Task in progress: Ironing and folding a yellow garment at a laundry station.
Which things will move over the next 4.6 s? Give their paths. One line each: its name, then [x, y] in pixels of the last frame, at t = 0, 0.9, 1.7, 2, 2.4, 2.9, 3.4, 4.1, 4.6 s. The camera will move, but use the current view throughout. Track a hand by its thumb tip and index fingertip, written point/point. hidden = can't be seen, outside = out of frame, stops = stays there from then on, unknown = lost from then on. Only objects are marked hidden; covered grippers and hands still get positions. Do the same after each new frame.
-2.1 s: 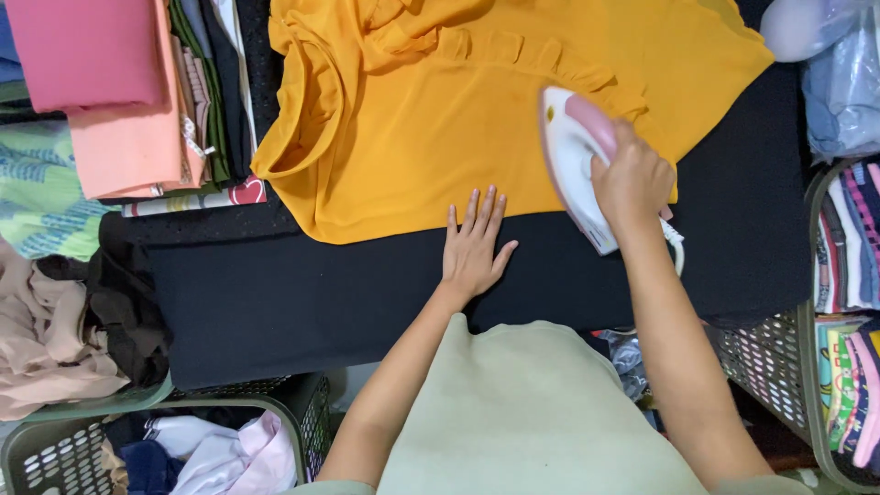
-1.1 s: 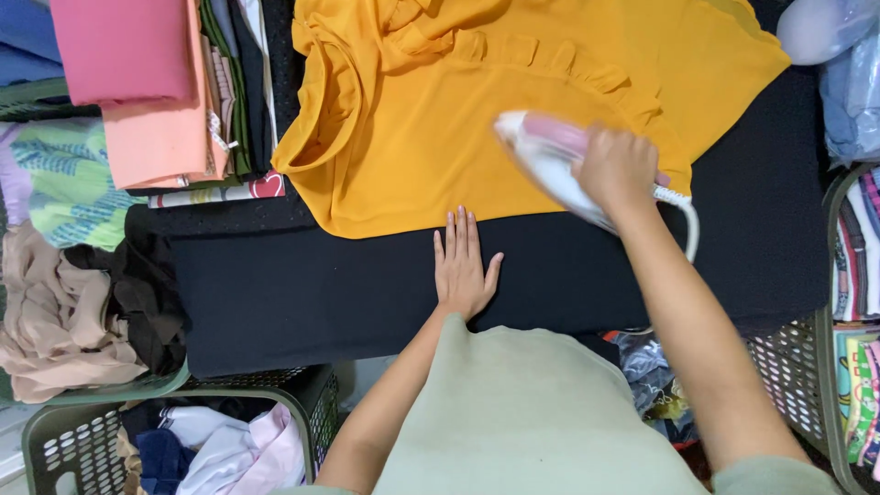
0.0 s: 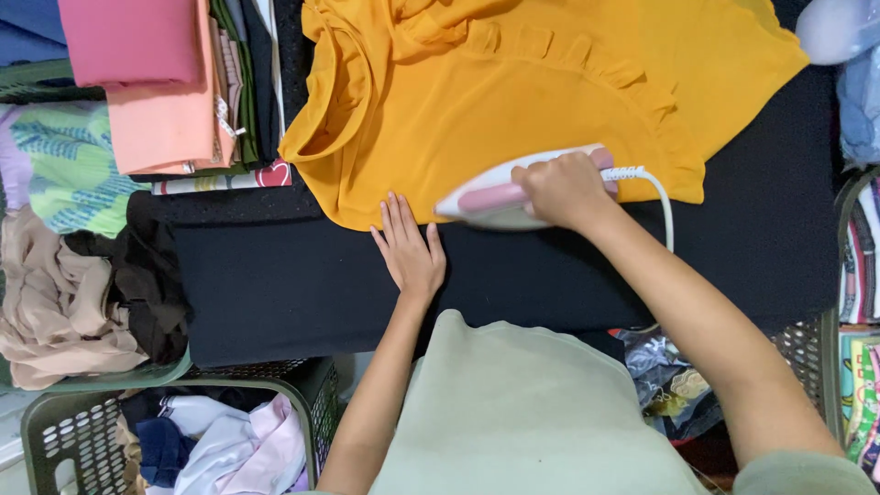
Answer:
pink and white iron: [529, 190] [592, 172] [555, 124] [573, 111] [570, 91] [545, 124] [555, 155] [678, 149] [651, 161]
left hand: [432, 224]/[398, 196] [508, 197]/[471, 154] stops
right hand: [528, 200]/[529, 186] [568, 152]/[600, 141] [523, 100]/[560, 93] [545, 85]/[581, 77] [543, 58]/[584, 55] [520, 95]/[562, 89] [530, 141]/[566, 132] [670, 118]/[711, 131] [628, 150]/[670, 138]

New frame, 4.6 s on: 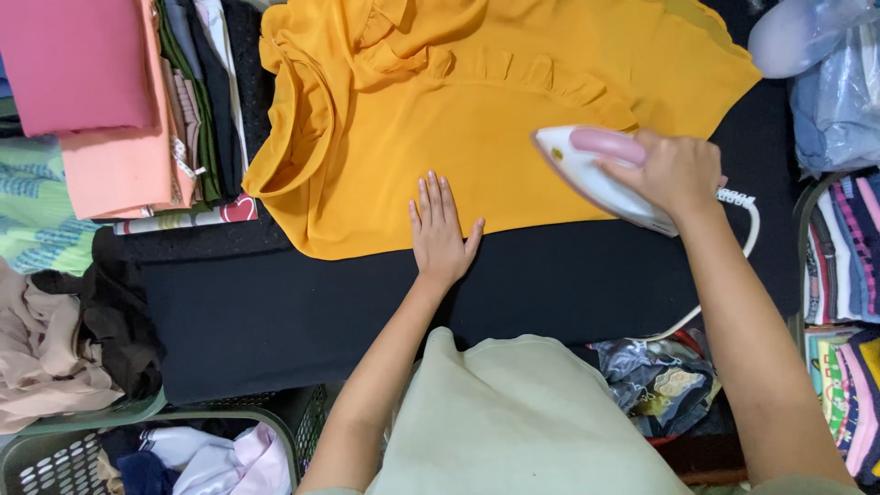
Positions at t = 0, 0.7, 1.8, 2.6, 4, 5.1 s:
yellow ruffled blouse: [470, 117] [470, 117] [470, 117] [470, 117] [431, 129] [436, 144]
pink and white iron: [616, 176] [584, 115] [579, 148] [743, 226] [757, 228] [757, 228]
left hand: [480, 219]/[439, 180] [480, 219]/[439, 179] [480, 221]/[438, 181] [452, 237]/[455, 214] [412, 233]/[410, 238] [435, 240]/[435, 233]
right hand: [593, 166]/[633, 153] [565, 93]/[605, 82] [552, 121]/[589, 110] [767, 193]/[803, 201] [605, 203]/[613, 202] [617, 240]/[622, 249]

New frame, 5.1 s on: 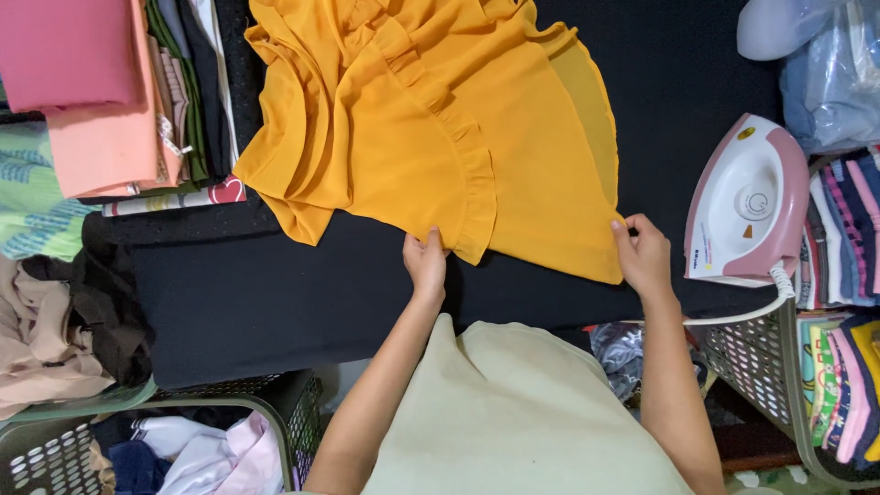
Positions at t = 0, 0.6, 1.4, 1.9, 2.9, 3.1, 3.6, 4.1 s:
yellow ruffled blouse: [433, 131] [434, 131] [435, 129] [432, 124] [437, 123] [439, 121] [436, 99] [445, 103]
left hand: [432, 225]/[432, 220] [435, 220]/[439, 225] [432, 211]/[433, 217] [434, 212]/[435, 215] [415, 197]/[426, 201] [406, 198]/[416, 196] [346, 122]/[364, 113] [370, 173]/[383, 157]
right hand: [614, 224]/[619, 233] [585, 246]/[610, 242] [668, 161]/[653, 175] [594, 218]/[594, 226] [606, 242]/[613, 214] [638, 234]/[656, 184] [671, 135]/[680, 89] [636, 194]/[656, 151]

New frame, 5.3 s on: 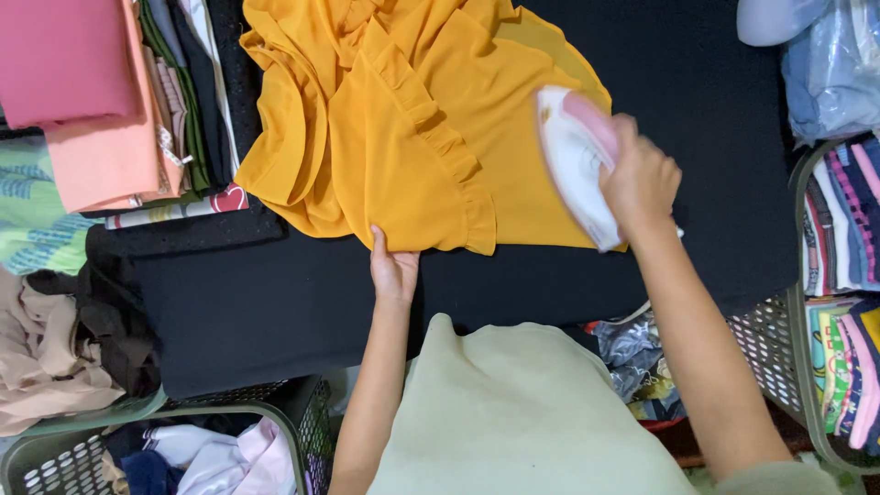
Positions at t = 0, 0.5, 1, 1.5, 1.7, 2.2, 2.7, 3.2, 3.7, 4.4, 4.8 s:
yellow ruffled blouse: [426, 131] [426, 131] [422, 133] [422, 131] [421, 133] [421, 132] [421, 130] [423, 129] [431, 122] [454, 121] [453, 125]
pink and white iron: [588, 165] [572, 143] [546, 123] [543, 140] [562, 118] [605, 148] [552, 148] [524, 152] [716, 133] [670, 185] [670, 185]
left hand: [372, 227]/[389, 211] [374, 226]/[392, 210] [374, 226]/[391, 210] [373, 225]/[390, 210] [374, 226]/[391, 210] [374, 223]/[390, 207] [371, 226]/[387, 211] [370, 229]/[388, 212] [412, 203]/[434, 201] [375, 206]/[373, 196] [373, 179]/[363, 170]
right hand: [604, 160]/[616, 124] [592, 140]/[605, 92] [571, 113]/[571, 76] [581, 143]/[574, 106] [584, 115]/[598, 73] [624, 160]/[641, 127] [584, 147]/[584, 114] [566, 155]/[554, 122] [722, 129]/[761, 93] [673, 162]/[678, 141] [503, 224]/[507, 194]

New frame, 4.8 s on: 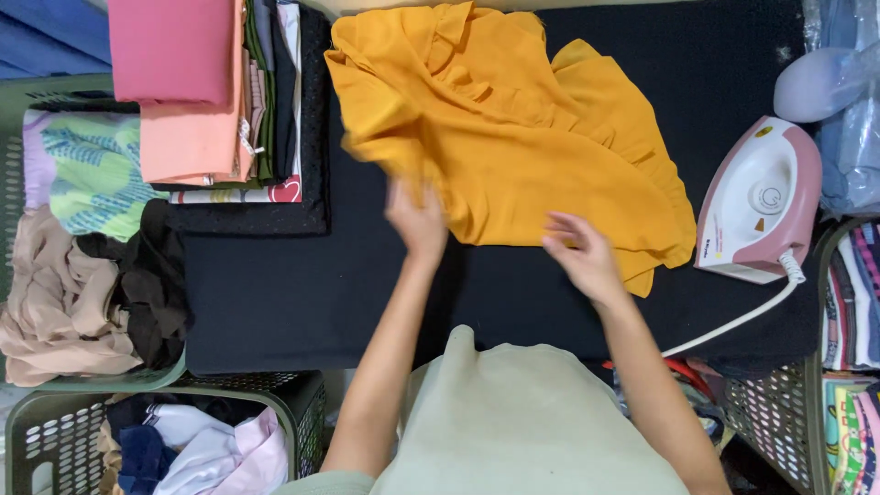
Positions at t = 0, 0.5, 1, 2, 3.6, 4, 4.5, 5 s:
yellow ruffled blouse: [512, 144] [545, 147] [599, 115] [576, 155] outside [492, 108] [502, 128] [507, 129]
pink and white iron: [762, 201] [762, 201] [762, 201] [762, 201] [762, 201] [762, 201] [786, 201] [810, 235]
left hand: [428, 184]/[421, 174] [520, 275]/[541, 243] [440, 164]/[449, 142] [460, 202]/[478, 199] outside [336, 203]/[347, 188] [348, 222]/[360, 205] [339, 203]/[352, 187]
right hand: [545, 243]/[551, 215] [595, 201]/[574, 192] [771, 65]/[731, 26] [878, 215]/[851, 168] unknown

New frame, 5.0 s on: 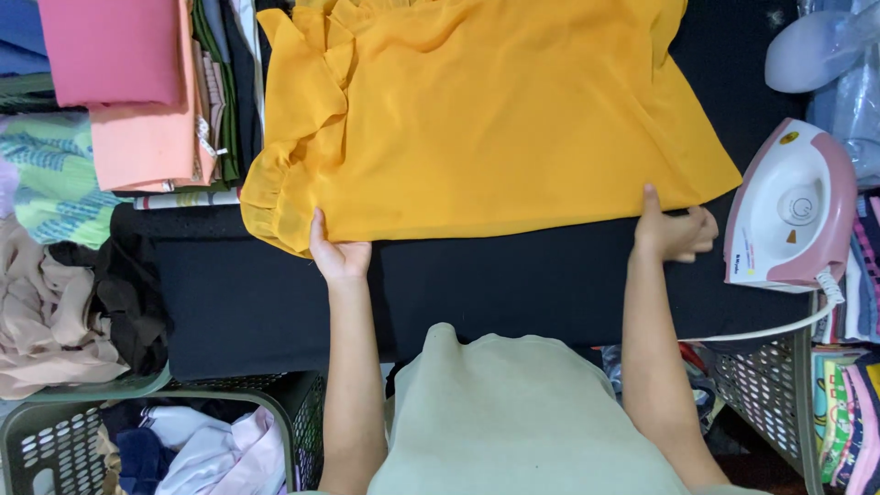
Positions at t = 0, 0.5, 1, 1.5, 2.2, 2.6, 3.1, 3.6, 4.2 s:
yellow ruffled blouse: [481, 124] [509, 45] [498, 86] [484, 140] [472, 131] stops
pink and white iron: [792, 209] [792, 209] [792, 209] [792, 209] [814, 202] [625, 205] [572, 168] [520, 198] [490, 211]
left hand: [314, 213]/[327, 194] [181, 70]/[206, 27] [241, 168]/[254, 138] [287, 253]/[297, 232] [519, 263]/[512, 215] [520, 268]/[514, 220] [515, 265]/[502, 218] [434, 236]/[432, 228] [388, 227]/[388, 219]
right hand: [648, 192]/[683, 202] [804, 28]/outside [762, 115]/[772, 84] [696, 227]/[714, 208] [836, 220]/[839, 211] [637, 202]/[656, 174] [585, 151]/[600, 144] [533, 195]/[538, 178] [516, 204]/[518, 200]

